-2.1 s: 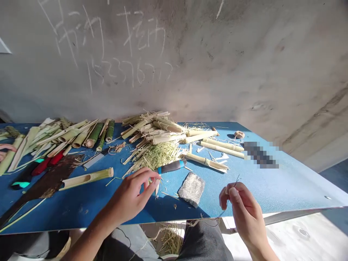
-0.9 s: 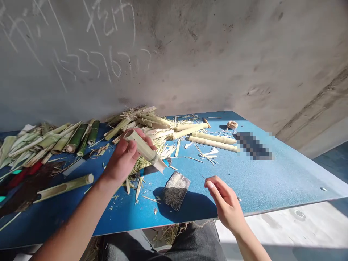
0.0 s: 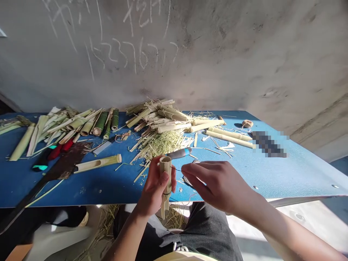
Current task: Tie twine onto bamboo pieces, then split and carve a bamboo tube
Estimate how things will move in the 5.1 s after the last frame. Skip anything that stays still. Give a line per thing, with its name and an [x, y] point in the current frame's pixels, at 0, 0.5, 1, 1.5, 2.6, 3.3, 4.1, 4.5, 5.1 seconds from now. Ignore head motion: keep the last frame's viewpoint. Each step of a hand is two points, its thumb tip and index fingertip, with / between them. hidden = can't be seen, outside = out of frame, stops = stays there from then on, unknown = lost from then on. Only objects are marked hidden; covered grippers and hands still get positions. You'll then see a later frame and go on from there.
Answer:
short bamboo tube with slanted cut end: [165, 184] [172, 183] [172, 187] [162, 194] [122, 250] outside [96, 211] [111, 204] [130, 202]
length of jute twine: [205, 201] [184, 202] [187, 208] [180, 215] hidden [139, 260] [119, 205] [115, 193] [129, 198]
thin wire threading needle: [178, 170] [188, 174] [191, 176] [182, 178] [146, 221] [120, 205] [103, 195] [93, 195] [67, 203]
left hand: [168, 171]/[168, 162] [180, 187]/[173, 170] [183, 187]/[181, 172] [173, 189]/[169, 169] [144, 233]/[133, 212] [105, 245]/[132, 215] [74, 186]/[88, 185] [57, 185]/[68, 185] outside/[10, 181]
right hand: [186, 174]/[185, 179] [192, 177]/[187, 181] [198, 176]/[192, 179] [187, 181]/[182, 185] [156, 223]/[159, 228] outside/[114, 241] [117, 200]/[122, 191] [125, 197]/[129, 188] [147, 188]/[149, 184]

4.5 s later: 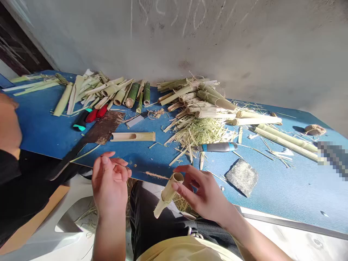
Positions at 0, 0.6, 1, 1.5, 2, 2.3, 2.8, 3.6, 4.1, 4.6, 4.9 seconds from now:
short bamboo tube with slanted cut end: [169, 194] [186, 198] [211, 202] [247, 215] [226, 204] [179, 212] [165, 219] [158, 228] [157, 233] hidden hidden
length of jute twine: [158, 175] [167, 182] [194, 190] [223, 205] [209, 206] [150, 200] [143, 201] [172, 210] stops
thin wire threading needle: [136, 171] [109, 171] [191, 131] [290, 144] hidden hidden hidden hidden hidden hidden hidden
left hand: [105, 153]/[112, 154] [51, 135]/[61, 137] [192, 130]/[190, 134] [276, 143]/[278, 144] [210, 226]/[206, 201] [163, 202]/[169, 189] [156, 199]/[162, 202] [155, 200]/[166, 211] [160, 205]/[158, 221] [168, 211]/[168, 217] [171, 215]/[170, 223]
right hand: [172, 184]/[172, 174] [197, 181]/[192, 175] [222, 190]/[214, 182] [252, 211]/[241, 196] [227, 210]/[216, 198] [180, 218]/[176, 205] [166, 225]/[167, 217] [181, 207]/[180, 212] [182, 211]/[178, 207] [166, 252]/[156, 245] [172, 240]/[167, 239]

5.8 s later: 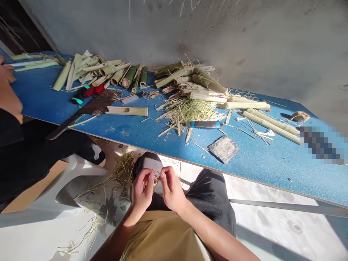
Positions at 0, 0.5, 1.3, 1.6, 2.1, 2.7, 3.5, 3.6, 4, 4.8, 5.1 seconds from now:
short bamboo tube with slanted cut end: [156, 183] [154, 184] [153, 185] [156, 183] [151, 188] [153, 185] [155, 186] [155, 186] [153, 186] stops
left hand: [152, 174]/[154, 174] [151, 175]/[151, 168] [151, 178]/[156, 178] [155, 185]/[158, 181] [148, 179]/[153, 182] [150, 178]/[153, 180] [153, 178]/[154, 182] [152, 178]/[154, 183] [151, 176]/[154, 181] [149, 176]/[152, 179] [149, 176]/[151, 179]
right hand: [162, 173]/[160, 176] [159, 173]/[157, 176] [163, 173]/[160, 174] [161, 173]/[160, 176] [158, 176]/[158, 176] [161, 179]/[156, 177] [159, 176]/[156, 181] [157, 176]/[158, 182] [155, 177]/[157, 181] [160, 179]/[155, 178] [157, 174]/[159, 172]

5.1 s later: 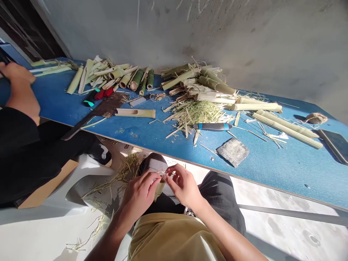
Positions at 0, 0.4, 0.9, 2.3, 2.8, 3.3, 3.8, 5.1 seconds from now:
short bamboo tube with slanted cut end: [159, 188] [159, 188] [161, 188] [162, 186] [161, 187] [162, 187] [160, 187] [191, 87]
length of jute twine: [162, 173] [160, 173] [165, 175] [163, 173] [164, 174] [163, 174] [161, 176] [192, 79]
left hand: [157, 178]/[159, 181] [158, 178]/[160, 180] [157, 178]/[160, 179] [159, 179]/[161, 180] [157, 178]/[155, 186] [159, 175]/[155, 187] [155, 172]/[159, 175] [183, 71]/[181, 92]
right hand: [165, 176]/[166, 174] [165, 179]/[163, 177] [170, 184]/[171, 186] [169, 179]/[167, 182] [172, 169]/[174, 182] [167, 171]/[175, 184] [166, 179]/[171, 191] [201, 75]/[196, 97]

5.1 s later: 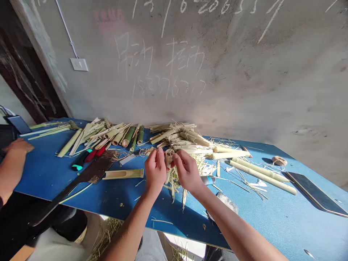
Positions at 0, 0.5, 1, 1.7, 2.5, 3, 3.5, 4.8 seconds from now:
short bamboo tube with slanted cut end: [169, 159] [169, 164] [171, 164] [170, 170] [172, 169] [171, 167] [170, 165] [175, 161]
length of jute twine: [169, 153] [170, 150] [160, 150] [172, 148] [173, 144] [173, 142] [173, 142] [175, 146]
left hand: [162, 148]/[162, 160] [164, 148]/[164, 157] [160, 156]/[152, 157] [170, 139]/[176, 143] [179, 148]/[177, 155] [171, 143]/[173, 147] [171, 142]/[173, 144] unknown
right hand: [174, 153]/[174, 167] [178, 146]/[177, 157] [174, 147]/[180, 155] [171, 153]/[177, 161] [178, 144]/[180, 149] [175, 138]/[177, 145] [173, 138]/[173, 143] [178, 141]/[181, 141]

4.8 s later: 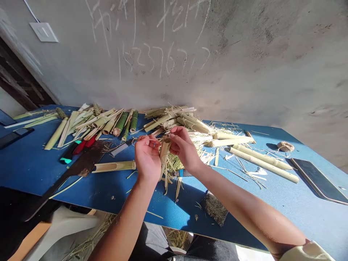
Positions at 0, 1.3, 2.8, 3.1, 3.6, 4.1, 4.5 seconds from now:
short bamboo tube with slanted cut end: [164, 157] [162, 164] [170, 167] [168, 165] [174, 167] [176, 165] [158, 169]
length of jute twine: [164, 140] [160, 142] [166, 153] [164, 149] [171, 153] [175, 149] [155, 145]
right hand: [168, 134]/[172, 133] [159, 142]/[168, 143] [165, 142]/[174, 154] [164, 140]/[178, 149] [164, 142]/[184, 150] [175, 141]/[186, 150] [160, 139]/[179, 145]

